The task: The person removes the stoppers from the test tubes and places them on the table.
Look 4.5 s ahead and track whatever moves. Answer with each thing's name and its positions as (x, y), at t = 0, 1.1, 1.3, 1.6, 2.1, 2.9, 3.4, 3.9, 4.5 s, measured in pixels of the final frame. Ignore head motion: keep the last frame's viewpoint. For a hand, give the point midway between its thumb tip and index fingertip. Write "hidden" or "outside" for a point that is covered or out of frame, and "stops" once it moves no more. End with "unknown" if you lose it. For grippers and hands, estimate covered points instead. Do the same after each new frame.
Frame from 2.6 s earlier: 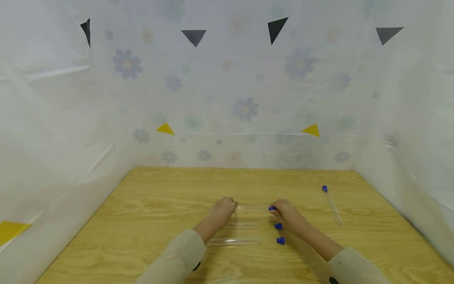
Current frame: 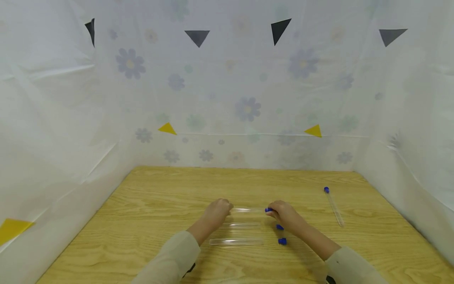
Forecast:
blue stopper: (269, 210) (269, 210) (269, 210) (273, 208) (275, 208) (276, 213) stops

